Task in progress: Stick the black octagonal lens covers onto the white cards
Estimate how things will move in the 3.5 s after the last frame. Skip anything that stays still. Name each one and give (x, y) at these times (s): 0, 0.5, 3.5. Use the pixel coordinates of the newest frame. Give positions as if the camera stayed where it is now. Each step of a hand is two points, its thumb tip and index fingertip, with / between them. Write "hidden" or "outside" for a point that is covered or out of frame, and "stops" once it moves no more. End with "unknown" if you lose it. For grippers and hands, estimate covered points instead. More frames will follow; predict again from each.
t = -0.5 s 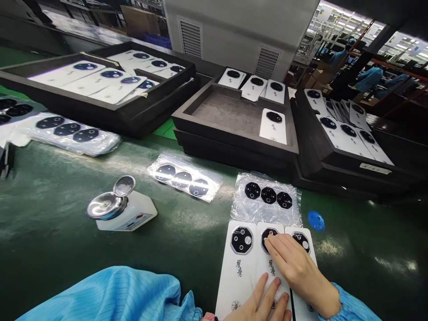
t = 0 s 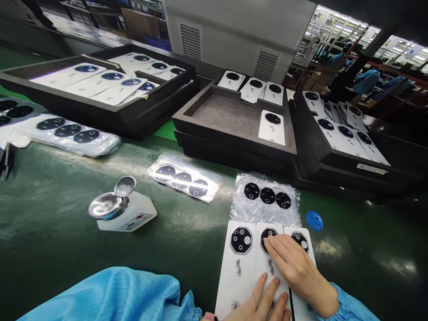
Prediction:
left hand: (283, 314)/(286, 307) (281, 318)/(285, 307) (262, 307)/(270, 300)
right hand: (275, 246)/(264, 247) (277, 241)/(263, 246) (245, 239)/(232, 249)

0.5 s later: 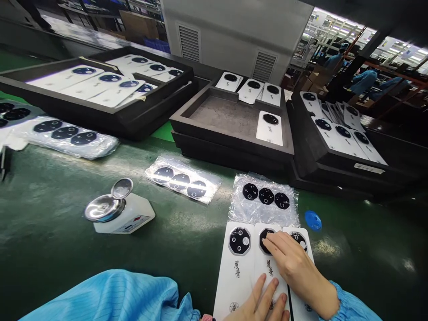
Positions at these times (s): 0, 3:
left hand: (280, 319)/(284, 308) (261, 308)/(269, 302)
right hand: (275, 242)/(261, 247) (243, 240)/(230, 250)

